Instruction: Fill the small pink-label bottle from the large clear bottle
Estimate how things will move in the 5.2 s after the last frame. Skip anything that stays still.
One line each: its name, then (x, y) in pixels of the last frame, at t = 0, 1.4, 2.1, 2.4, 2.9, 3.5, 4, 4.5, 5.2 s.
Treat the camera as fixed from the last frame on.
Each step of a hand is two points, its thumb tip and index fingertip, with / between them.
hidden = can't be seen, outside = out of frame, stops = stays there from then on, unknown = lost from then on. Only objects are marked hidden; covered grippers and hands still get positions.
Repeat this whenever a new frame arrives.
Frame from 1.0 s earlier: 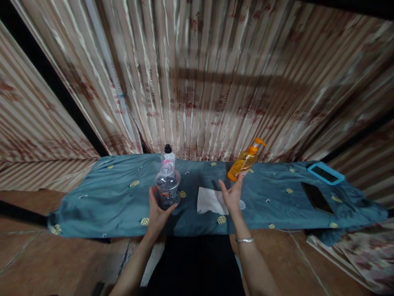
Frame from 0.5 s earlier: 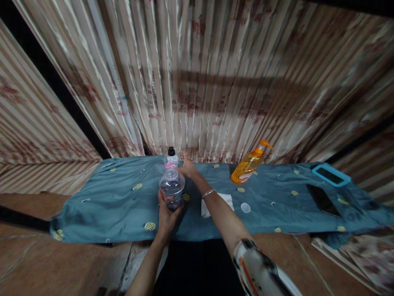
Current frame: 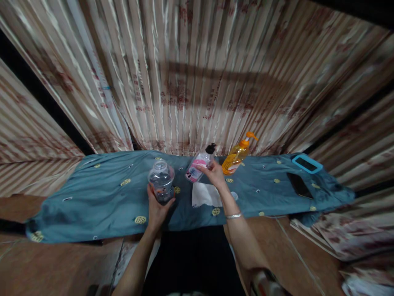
small pink-label bottle: (199, 167) (200, 188) stops
black bottle cap: (211, 149) (204, 173) stops
right hand: (197, 164)/(199, 163) (197, 192)/(200, 184) (199, 177)/(200, 172) (198, 179)/(202, 169) (203, 178)/(207, 169) (197, 178)/(201, 171) (197, 180)/(203, 168) (197, 180)/(204, 170) (199, 180)/(199, 173)

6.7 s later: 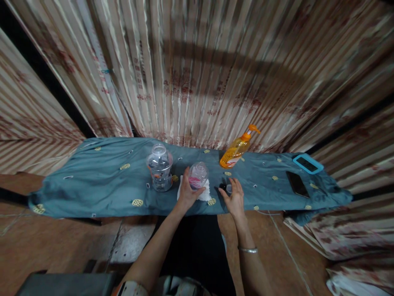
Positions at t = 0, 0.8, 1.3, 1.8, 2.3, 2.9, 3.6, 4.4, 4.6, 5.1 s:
large clear bottle with silver-orange label: (161, 169) (161, 169) (157, 169) (190, 211) (231, 211) (228, 200) (232, 202) (235, 210) (235, 213) (237, 214)
left hand: (204, 188)/(189, 168) (166, 194)/(153, 182) (168, 180)/(154, 171) (200, 227)/(193, 201) (199, 191)/(176, 156) (206, 182)/(200, 166) stops
right hand: (219, 187)/(227, 178) (203, 212)/(207, 199) (186, 228)/(186, 214) (219, 223)/(193, 216) (244, 229)/(225, 219) (246, 217)/(237, 211) (252, 219)/(245, 214) (262, 238)/(247, 225) (264, 244)/(247, 228) (270, 253)/(253, 237)

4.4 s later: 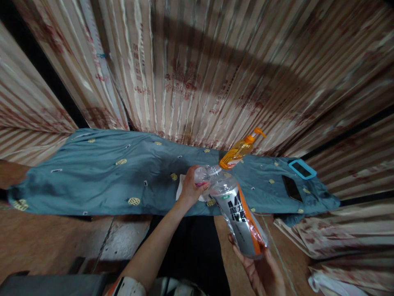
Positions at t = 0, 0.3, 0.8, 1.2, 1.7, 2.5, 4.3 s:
large clear bottle with silver-orange label: (237, 214) (237, 217) (240, 219) (241, 220) (245, 221) (248, 221) hidden
right hand: (263, 243)/(247, 229) (266, 251)/(248, 232) (274, 261)/(254, 243) (269, 266)/(259, 243) (274, 269)/(261, 240) (275, 272)/(259, 237) unknown

